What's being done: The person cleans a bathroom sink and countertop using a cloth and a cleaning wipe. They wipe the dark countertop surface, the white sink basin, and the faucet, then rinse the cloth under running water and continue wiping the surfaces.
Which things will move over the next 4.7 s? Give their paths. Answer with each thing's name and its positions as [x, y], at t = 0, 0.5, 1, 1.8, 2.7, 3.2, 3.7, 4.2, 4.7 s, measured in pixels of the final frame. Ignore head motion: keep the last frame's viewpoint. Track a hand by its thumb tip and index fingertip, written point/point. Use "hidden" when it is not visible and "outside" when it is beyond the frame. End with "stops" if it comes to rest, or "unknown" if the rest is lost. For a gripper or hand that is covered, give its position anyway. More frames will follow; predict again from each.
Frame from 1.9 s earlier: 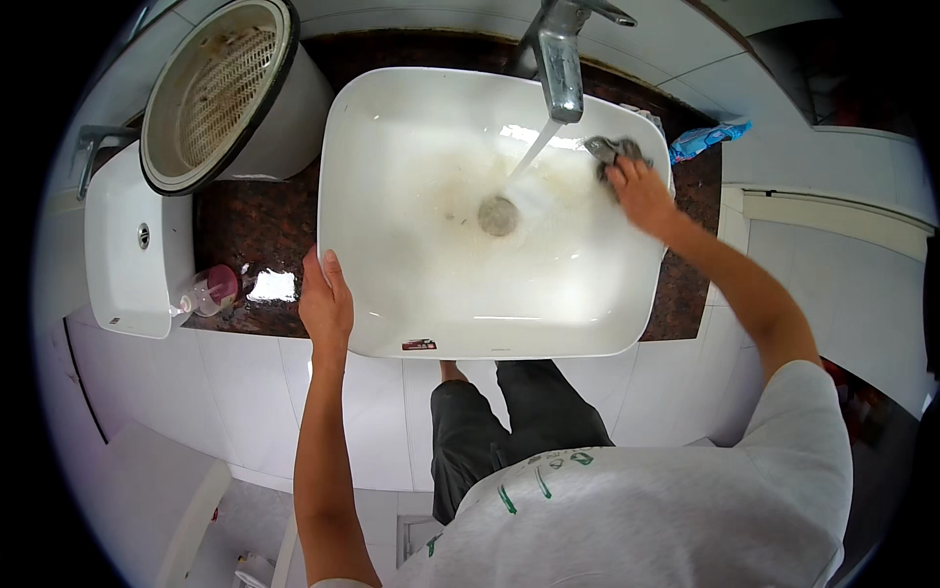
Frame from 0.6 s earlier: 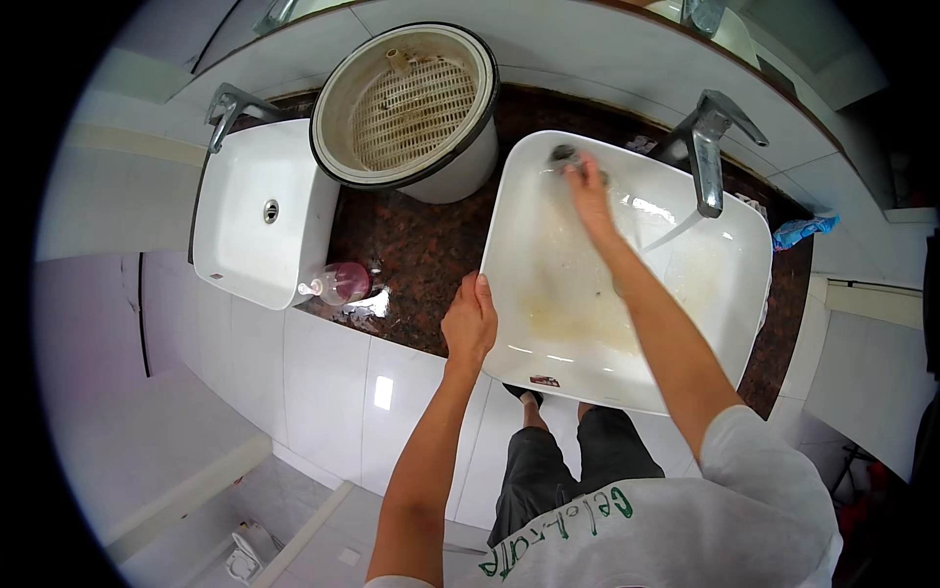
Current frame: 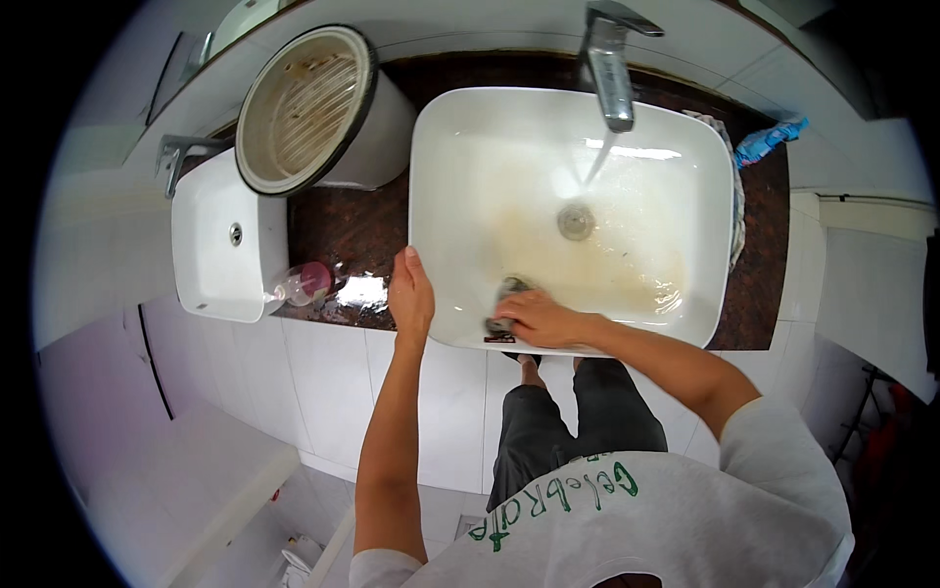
gray cleaning cloth: [508, 300] [590, 175] [617, 164] [593, 191] [598, 193] [597, 168] [595, 186] [598, 181] [588, 185]
left hand: [410, 252]/[414, 252] [580, 158]/[578, 166] [635, 170]/[618, 172] [577, 145]/[589, 160] [580, 140]/[574, 148] [585, 130]/[585, 126] [598, 157]/[580, 155] [617, 171]/[601, 169] [579, 151]/[564, 156]
right hand: [517, 327]/[499, 321] [614, 158]/[601, 150] [603, 147]/[583, 159] [618, 156]/[598, 158] [610, 177]/[601, 180] [593, 210]/[587, 209] [599, 156]/[583, 161] [618, 152]/[600, 158] [602, 150]/[590, 162]

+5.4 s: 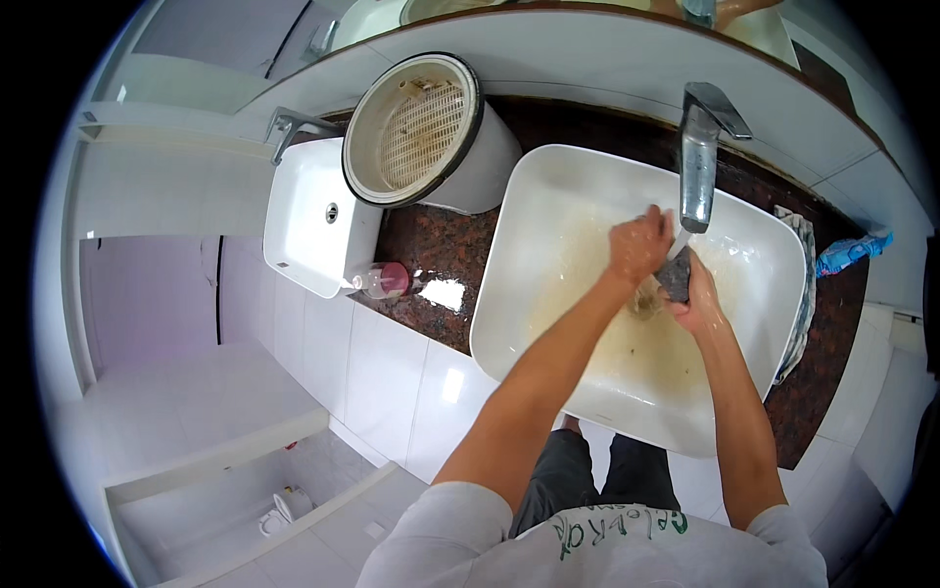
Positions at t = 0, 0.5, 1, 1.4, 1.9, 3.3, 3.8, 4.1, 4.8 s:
gray cleaning cloth: [674, 275] [670, 277] [692, 246] [671, 269] [678, 254] [694, 254] [672, 261] [650, 243] [655, 254]
left hand: [667, 222]/[652, 225] [676, 242]/[672, 238] [681, 238]/[670, 219] [665, 220]/[654, 225] [698, 249]/[686, 245] [674, 221]/[660, 221] [665, 221]/[673, 220] [661, 220]/[668, 231] [673, 240]/[682, 243]
right hand: [690, 244]/[673, 246] [684, 251]/[672, 255] [715, 245]/[703, 235] [679, 240]/[661, 241] [700, 241]/[676, 238] [702, 261]/[708, 244] [687, 240]/[679, 234] [695, 280]/[687, 268] [675, 296]/[668, 270]

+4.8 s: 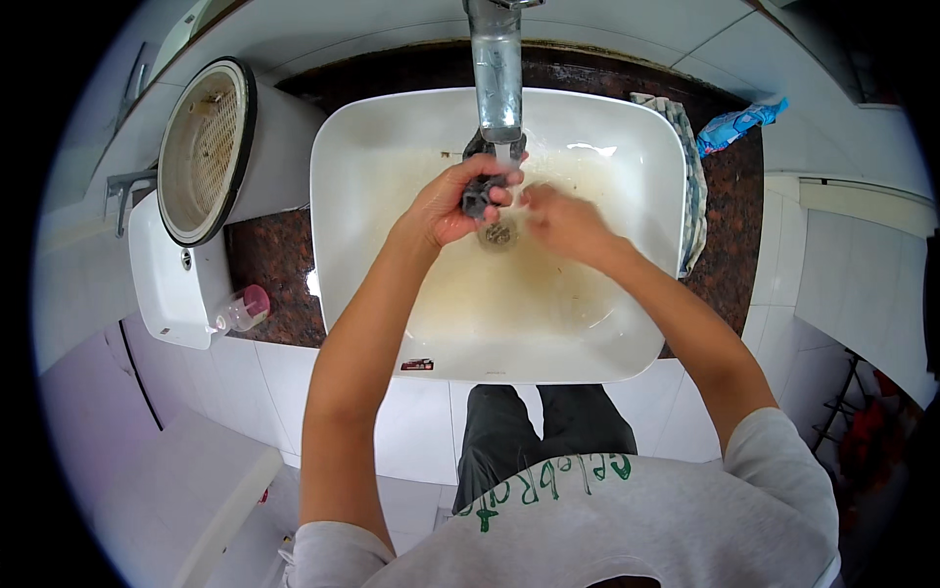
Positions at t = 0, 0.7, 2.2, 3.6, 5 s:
gray cleaning cloth: [486, 182] [526, 190] hidden [765, 287] [612, 87]
blue plastic packet: [739, 125] [739, 125] [739, 125] [739, 125] [636, 33]
left hand: [502, 160]/[518, 160] [495, 163]/[503, 144] [513, 190]/[495, 190] [727, 165]/[713, 141] [612, 23]/[603, 24]
right hand: [532, 219]/[517, 193] [499, 196]/[508, 211] [501, 131]/[491, 131] [791, 270]/[780, 268] [612, 109]/[591, 107]

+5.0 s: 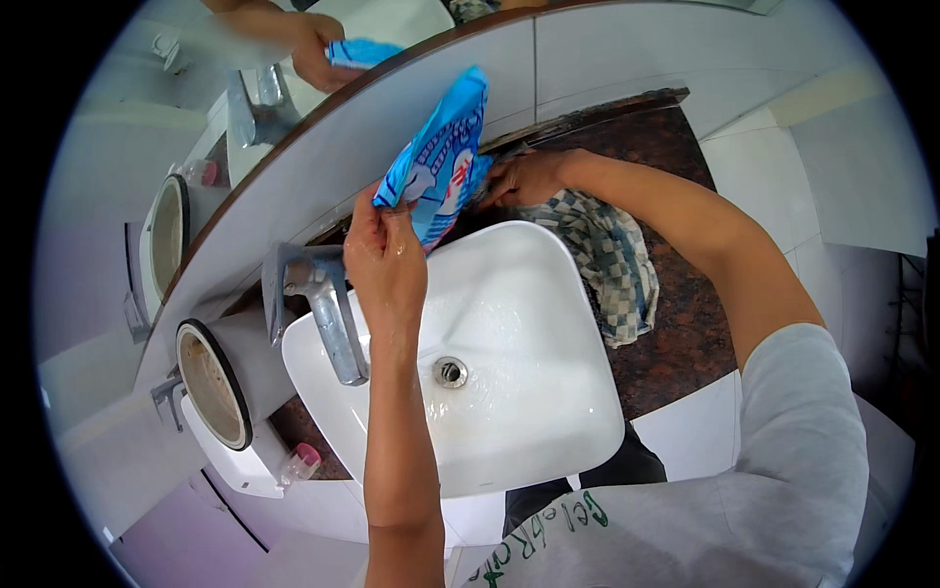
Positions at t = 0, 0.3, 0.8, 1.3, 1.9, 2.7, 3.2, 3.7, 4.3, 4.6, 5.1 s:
gray cleaning cloth: [492, 179] [542, 153] [552, 142] [646, 139] [665, 200] [732, 278] [621, 409] [728, 321] [523, 447] [600, 428] [398, 446]
blue plastic packet: [438, 159] [445, 174] [452, 178] stops
checkered towel: [605, 257] [605, 257] [619, 216] [600, 217] [574, 219] [589, 232] [589, 232] [589, 232] [589, 232] hidden hidden
left hand: [392, 193]/[397, 185] [392, 197]/[397, 193] [656, 278]/[655, 234] [622, 248]/[618, 220] [584, 237]/[575, 210] [601, 414]/[620, 411] [592, 397]/[611, 386] [588, 402]/[612, 393] [506, 427]/[525, 421] [460, 452]/[477, 444] [385, 462]/[394, 456]
right hand: [500, 206]/[484, 210] [556, 163]/[543, 172] [570, 156]/[555, 156] [657, 174]/[638, 167] [679, 220]/[664, 206] [717, 310]/[715, 286] [624, 428]/[607, 412] [727, 345]/[728, 328] [536, 453]/[528, 436] [604, 439]/[617, 413] [410, 467]/[399, 450]

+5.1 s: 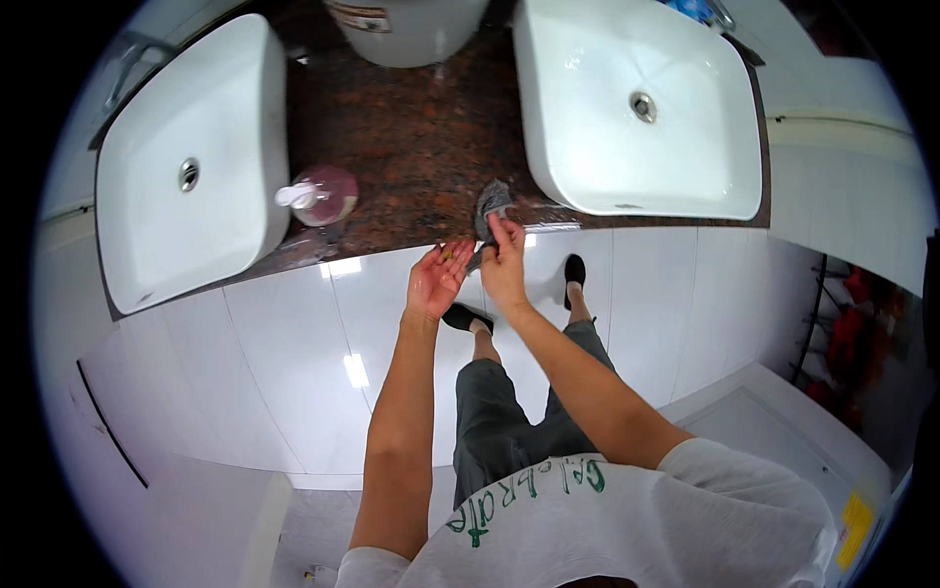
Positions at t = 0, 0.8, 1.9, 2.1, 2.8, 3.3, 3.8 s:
gray cleaning cloth: [492, 210] [385, 231] [550, 234] [653, 237] [450, 192] [428, 203] hidden
left hand: [440, 249]/[458, 242] [411, 250]/[424, 238] [356, 228]/[381, 226] [603, 87]/[616, 91] [486, 124]/[496, 120] [647, 151]/[653, 120] [652, 81]/[652, 67]
right hand: [495, 249]/[494, 214] [428, 243]/[407, 223] [583, 247]/[578, 228] [671, 240]/[670, 230] [432, 242]/[423, 216] [436, 247]/[430, 223] [455, 223]/[448, 203]

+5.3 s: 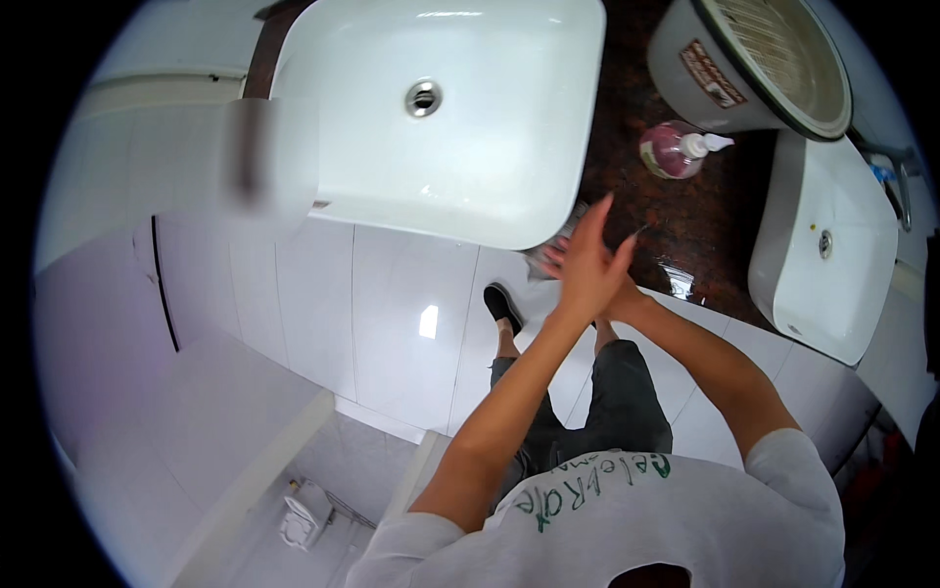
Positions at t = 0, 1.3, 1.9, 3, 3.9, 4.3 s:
gray cleaning cloth: [551, 253] [320, 24] [288, 44] hidden [261, 90] [387, 83]
left hand: [624, 247]/[598, 201] [248, 183]/[247, 182] [255, 160]/[268, 169] [266, 104]/[273, 113] stops
right hand: [569, 289]/[548, 263] [312, 29]/[328, 9] [281, 75]/[279, 56] outside [265, 97]/[268, 79] [357, 112]/[378, 99]

